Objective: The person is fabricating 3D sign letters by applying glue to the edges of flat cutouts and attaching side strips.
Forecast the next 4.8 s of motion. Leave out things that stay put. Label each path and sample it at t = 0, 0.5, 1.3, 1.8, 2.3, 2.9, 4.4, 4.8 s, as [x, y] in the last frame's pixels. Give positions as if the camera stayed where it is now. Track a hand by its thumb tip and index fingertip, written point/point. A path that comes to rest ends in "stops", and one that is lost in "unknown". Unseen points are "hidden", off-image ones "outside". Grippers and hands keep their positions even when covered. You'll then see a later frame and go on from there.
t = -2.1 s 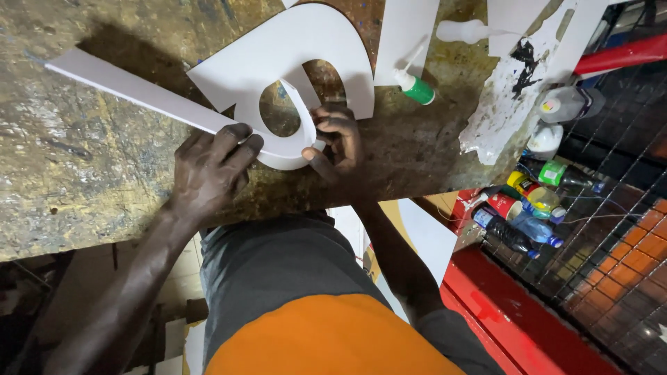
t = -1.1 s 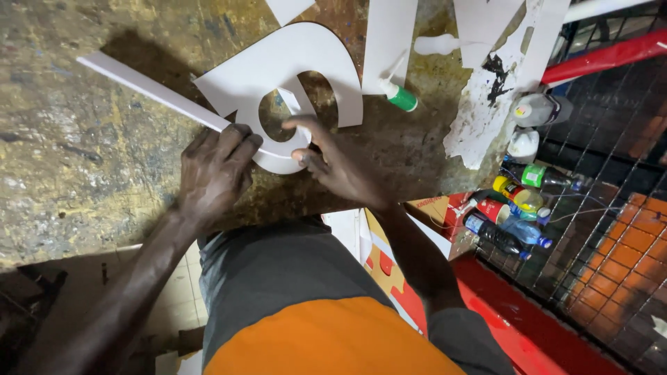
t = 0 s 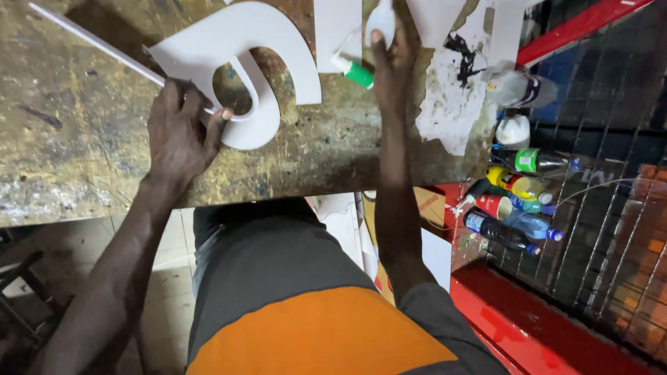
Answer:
long white side strip: [175, 90] [190, 95] [192, 97] [190, 96] [188, 96] stops
white squeeze glue bottle: [380, 23] [309, 155] [281, 152] [293, 149] [293, 150] [324, 120] [337, 2] [337, 2]
small green spray bottle: [355, 72] [355, 72] [355, 72] [355, 72] [355, 72] [355, 72] [305, 140] [349, 73]
right hand: [372, 39]/[384, 9] [300, 161]/[309, 145] [274, 155]/[281, 145] [283, 151]/[293, 143] [286, 152]/[294, 144] [319, 129]/[327, 111] [306, 149]/[308, 155] [348, 85]/[372, 58]

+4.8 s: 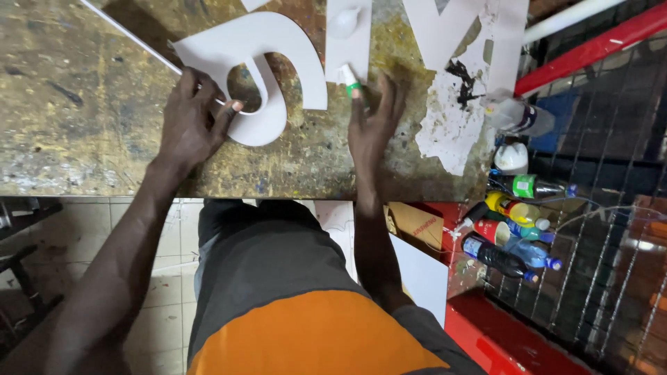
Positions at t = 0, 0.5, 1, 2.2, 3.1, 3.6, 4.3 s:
white letter 'a' cutout: [254, 56] [254, 56] [254, 56] [254, 56] [254, 56] [255, 59] [228, 55]
long white side strip: [196, 85] [188, 82] [184, 76] [189, 77] [186, 73] [193, 74] [189, 93]
left hand: [237, 103]/[219, 98] [239, 103]/[219, 101] [239, 97]/[219, 99] [234, 95]/[216, 94] [221, 111]/[224, 93] [169, 70]/[194, 51] [186, 91]/[205, 78]
right hand: [349, 94]/[373, 70] [252, 108]/[265, 82] [252, 94]/[256, 65] [249, 64]/[239, 47] [251, 96]/[257, 60] [251, 96]/[257, 62] [251, 89]/[242, 52]

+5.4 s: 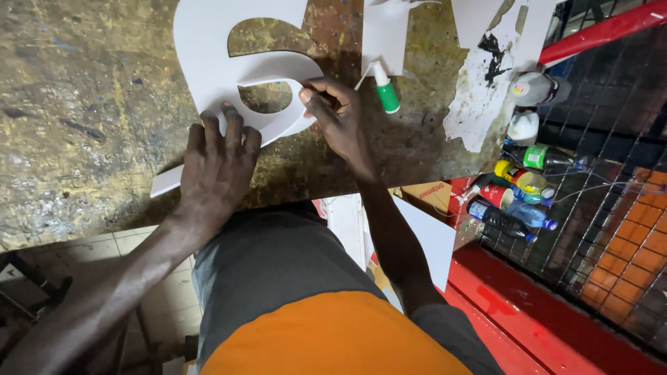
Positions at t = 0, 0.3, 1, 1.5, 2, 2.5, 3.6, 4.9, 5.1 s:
long white side strip: [255, 138] [255, 138] [239, 120] [235, 112] [234, 111] [234, 115] [236, 115] [232, 107] [232, 105]
white squeeze glue bottle: [392, 7] [392, 7] [392, 7] [392, 7] [392, 7] [392, 7] [392, 7] [379, 57] [369, 127]
left hand: [240, 148]/[241, 132] [244, 151]/[240, 139] [236, 134]/[244, 129] [245, 117]/[257, 116] [250, 126]/[257, 116] [250, 121]/[259, 117] [257, 117]/[268, 102] [242, 128]/[254, 109] [243, 126]/[254, 106]
right hand: [306, 92]/[300, 81] [304, 94]/[302, 78] [302, 99]/[302, 80] [301, 103]/[303, 85] [301, 97]/[303, 78] [301, 97]/[302, 81] [296, 131]/[288, 107] [368, 74]/[377, 45] [359, 139]/[368, 113]

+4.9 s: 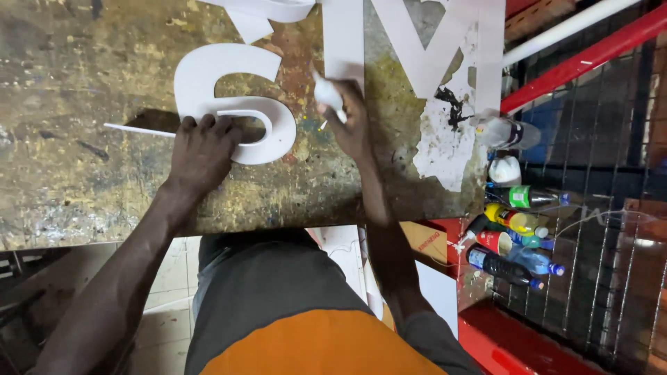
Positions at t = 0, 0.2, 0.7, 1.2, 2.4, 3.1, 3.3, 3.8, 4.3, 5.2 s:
white squeeze glue bottle: [327, 94] [322, 148] [293, 177] [283, 178] [304, 173] [329, 138] [315, 95] [302, 79] stops
small green spray bottle: [352, 131] [352, 131] [352, 131] [352, 131] [352, 131] [352, 131] [352, 131] [349, 128] [333, 157] [297, 166]
right hand: [320, 107]/[325, 85] [315, 158]/[323, 138] [288, 179]/[290, 172] [278, 178]/[282, 172] [298, 174]/[304, 168] [316, 142]/[328, 121] [302, 104]/[311, 84] [333, 130]/[364, 112] [315, 163]/[321, 151] [282, 166]/[286, 163]

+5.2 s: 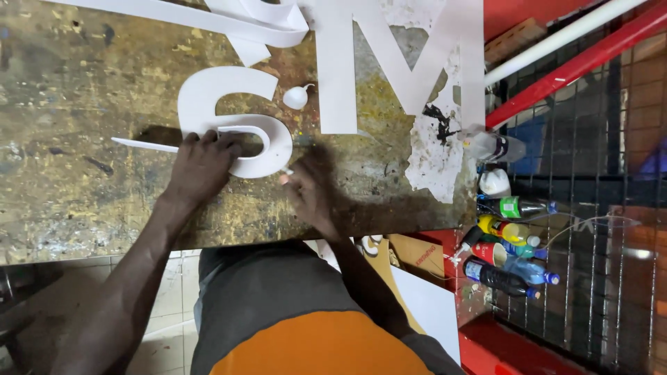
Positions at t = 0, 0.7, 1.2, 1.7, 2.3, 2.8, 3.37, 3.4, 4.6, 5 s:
long white side strip: [214, 153] [211, 151] [206, 149] [205, 150] [201, 133] [200, 126] [202, 130] [203, 131] [216, 128] [216, 130]
small green spray bottle: [292, 177] [346, 130] stops
left hand: [221, 172]/[234, 155] [223, 168]/[237, 151] [224, 150]/[233, 147] [224, 168]/[230, 156] [164, 130]/[127, 110] [194, 122]/[147, 94] [194, 120]/[151, 87] [194, 121]/[152, 89] [208, 115]/[198, 90] [209, 119]/[201, 99]
right hand: [277, 175]/[281, 173] [256, 143]/[256, 119] [246, 146]/[256, 114] [248, 148]/[255, 121] [248, 146]/[256, 126] [247, 145]/[258, 127] [264, 164]/[241, 151] stops

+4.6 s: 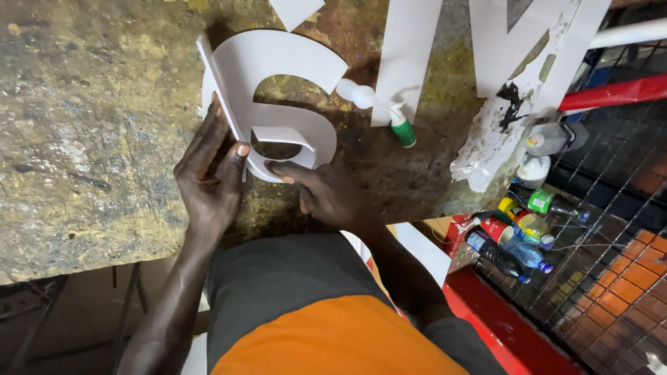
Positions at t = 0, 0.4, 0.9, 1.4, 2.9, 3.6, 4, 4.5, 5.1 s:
long white side strip: [245, 149] [245, 148] [248, 146] [248, 144] [267, 197] [270, 208] [270, 204] [266, 187] [252, 161]
white squeeze glue bottle: [355, 94] [355, 94] [355, 94] [355, 94] [355, 94] [355, 94] [355, 94] [355, 94] [340, 142]
small green spray bottle: [402, 129] [402, 129] [402, 129] [402, 129] [403, 120] [297, 207] [381, 152] [406, 143] [406, 143]
left hand: [239, 146]/[223, 110] [238, 146]/[225, 114] [242, 147]/[233, 114] [248, 145]/[236, 110] [269, 196]/[261, 142] [275, 211]/[268, 155] [275, 208]/[267, 150] [272, 189]/[263, 141] [258, 154]/[244, 126]
right hand: [301, 188]/[270, 167] [300, 186]/[268, 164] [300, 185]/[269, 166] [297, 180]/[276, 165] [382, 123]/[425, 103] [304, 245]/[299, 224] [376, 172]/[373, 155] [387, 158]/[413, 139] [329, 146]/[350, 124]

